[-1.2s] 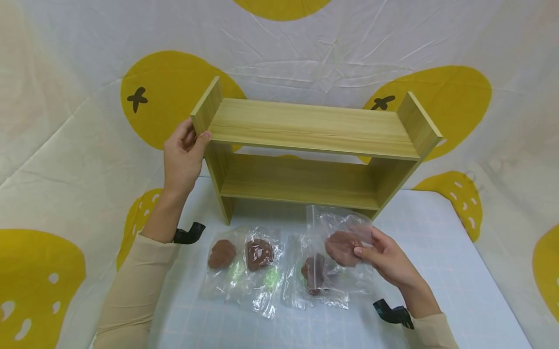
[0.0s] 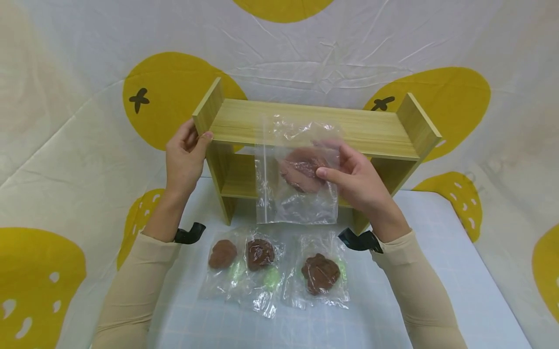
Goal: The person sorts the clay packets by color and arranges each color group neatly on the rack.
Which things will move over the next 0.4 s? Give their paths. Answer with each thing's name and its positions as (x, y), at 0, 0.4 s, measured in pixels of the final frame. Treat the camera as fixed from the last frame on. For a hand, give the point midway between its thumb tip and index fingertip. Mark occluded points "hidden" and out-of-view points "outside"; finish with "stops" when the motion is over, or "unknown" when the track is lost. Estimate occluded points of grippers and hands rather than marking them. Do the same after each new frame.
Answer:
brown clay packet: (302, 171) (283, 143)
right hand: (314, 158) (295, 129)

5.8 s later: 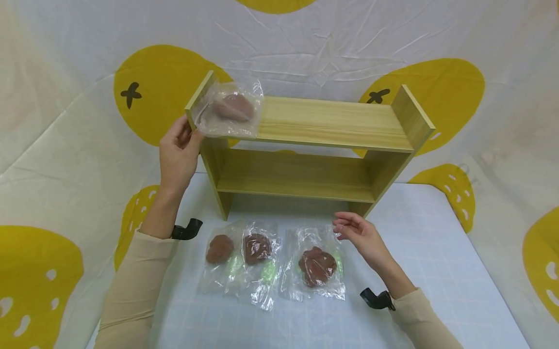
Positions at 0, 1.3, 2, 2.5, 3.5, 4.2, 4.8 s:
large brown clay packet: (317, 266) (317, 267) (316, 268) (316, 268) (315, 264) (315, 259) (309, 244)
right hand: (337, 224) (333, 251) (331, 255) (329, 261) (329, 253) (330, 245) (329, 229)

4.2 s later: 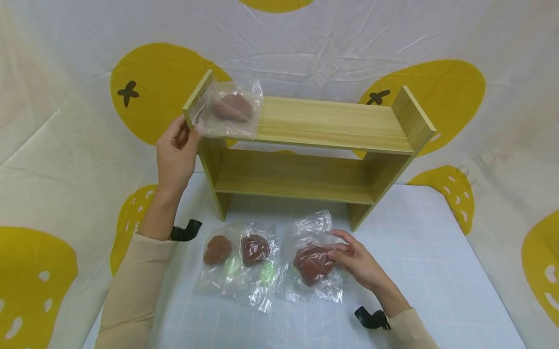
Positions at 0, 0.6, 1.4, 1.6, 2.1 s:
large brown clay packet: (314, 262) (309, 247) (307, 205) (308, 187) (296, 141)
right hand: (329, 246) (328, 231) (332, 190) (335, 172) (326, 125)

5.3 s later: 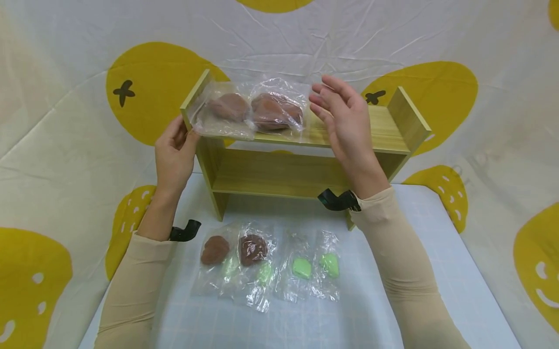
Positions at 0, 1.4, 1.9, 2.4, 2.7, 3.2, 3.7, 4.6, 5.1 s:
brown clay packet: (252, 252) (252, 252) (252, 252) (252, 252) (252, 252) (252, 252) (253, 252) (250, 249) (258, 241)
right hand: (321, 80) (317, 172) (289, 199) (271, 216) (265, 218) (256, 227) (254, 237) (258, 240) (267, 232)

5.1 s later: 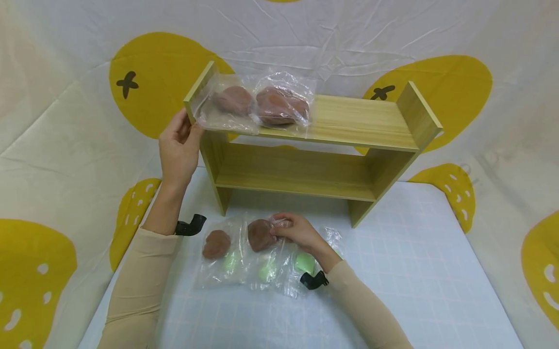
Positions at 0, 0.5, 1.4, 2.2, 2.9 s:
brown clay packet: (261, 238) (278, 227) (294, 217) (313, 191) (345, 87)
right hand: (270, 228) (289, 218) (309, 207) (335, 177) (375, 66)

